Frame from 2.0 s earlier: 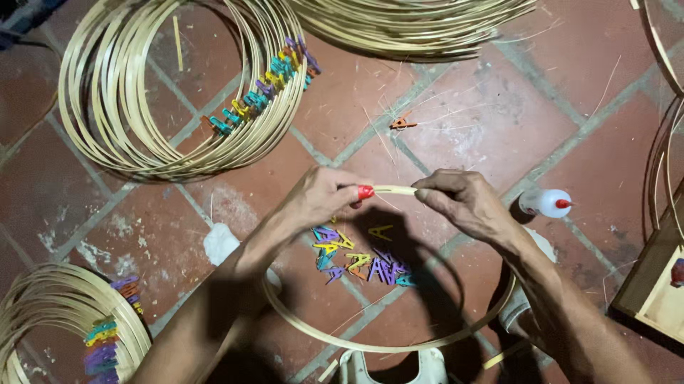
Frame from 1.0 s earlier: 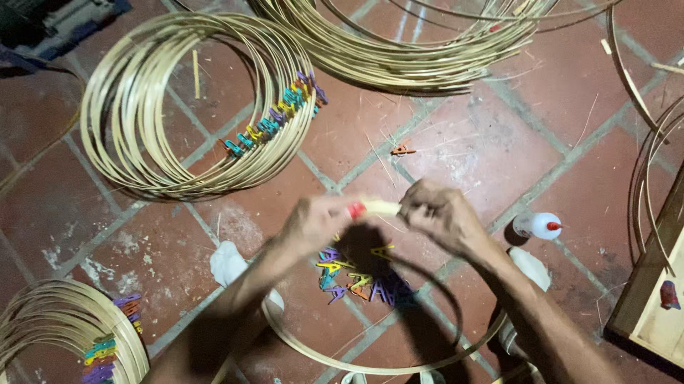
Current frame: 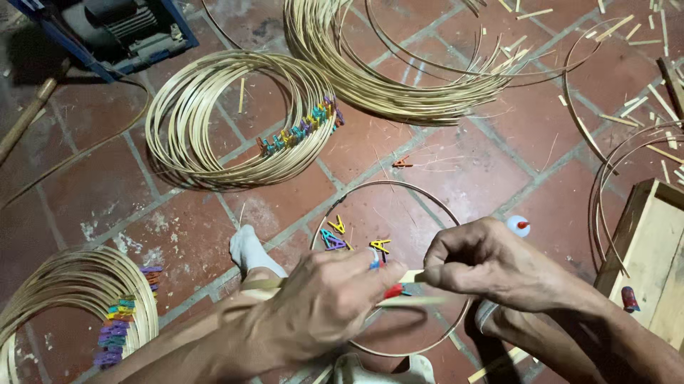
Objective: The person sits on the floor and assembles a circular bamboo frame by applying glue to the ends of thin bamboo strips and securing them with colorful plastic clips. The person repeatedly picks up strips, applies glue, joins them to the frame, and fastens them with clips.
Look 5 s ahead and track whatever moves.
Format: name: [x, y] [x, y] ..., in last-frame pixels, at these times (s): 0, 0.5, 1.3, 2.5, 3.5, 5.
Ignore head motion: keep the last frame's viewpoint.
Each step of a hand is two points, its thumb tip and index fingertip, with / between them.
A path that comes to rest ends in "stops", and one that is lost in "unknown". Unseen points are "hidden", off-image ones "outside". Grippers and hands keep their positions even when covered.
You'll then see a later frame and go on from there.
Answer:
thin bamboo strip: [390, 302] [486, 141] [322, 170] [328, 171] [298, 176] [336, 174]
white glue bottle with red nozzle: [517, 226] [496, 218] [466, 207] [393, 218] [481, 197] [481, 197]
yellow plastic clip: [379, 246] [379, 246] [379, 246] [379, 246] [379, 246] [387, 299]
left hand: [382, 294]/[396, 271] [385, 269]/[389, 262] [337, 260]/[337, 247] [338, 266]/[334, 233] [319, 263]/[313, 246] [327, 284]/[327, 260]
right hand: [436, 277]/[435, 287] [408, 256]/[415, 245] [457, 214]/[476, 201] [396, 261]/[374, 202] [466, 227]/[481, 225] [383, 229]/[385, 225]

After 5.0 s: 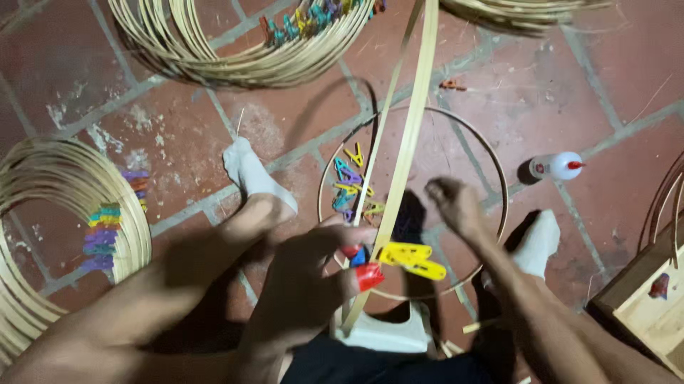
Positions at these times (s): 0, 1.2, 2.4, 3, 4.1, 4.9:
thin bamboo strip: [414, 123] [396, 100] outside outside hidden hidden
yellow plastic clip: [411, 259] [440, 284] hidden hidden hidden hidden
purple plastic clip: hidden [373, 254] [239, 59] [241, 65] stops
thin bamboo strip: hidden hidden hidden outside [358, 295] [411, 301]
left hand: [367, 269]/[371, 236] [369, 294]/[375, 285] [228, 73]/[235, 65] [352, 56]/[358, 57] [275, 133]/[273, 123] [290, 138]/[290, 128]
right hand: [425, 182]/[427, 176] [402, 248]/[373, 190] outside outside [504, 203]/[504, 182] [504, 193]/[501, 177]

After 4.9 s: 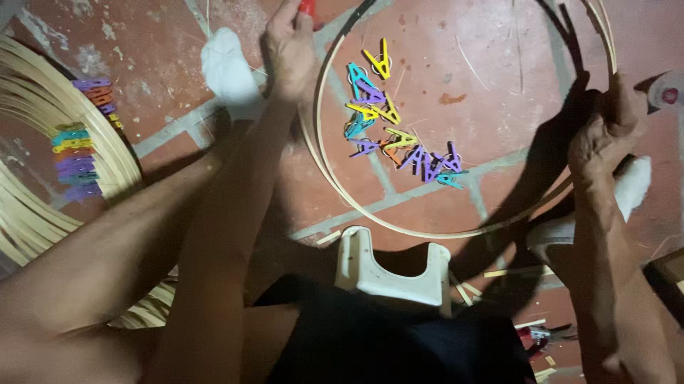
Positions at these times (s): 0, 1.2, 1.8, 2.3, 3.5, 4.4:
white glue bottle with red nozzle: [667, 91] [667, 91] [667, 91] [667, 91] hidden outside
thin bamboo strip: [449, 236] [437, 216] [434, 217] [429, 253] hidden hidden
left hand: [305, 14]/outside [490, 12]/[491, 27] [486, 32]/[511, 11] outside [557, 310]/[565, 288] [455, 364]/[482, 315]
right hand: [608, 104]/[615, 80] [541, 53]/[538, 38] [529, 36]/[520, 44] [603, 53]/[595, 57] [652, 280]/[666, 266] outside

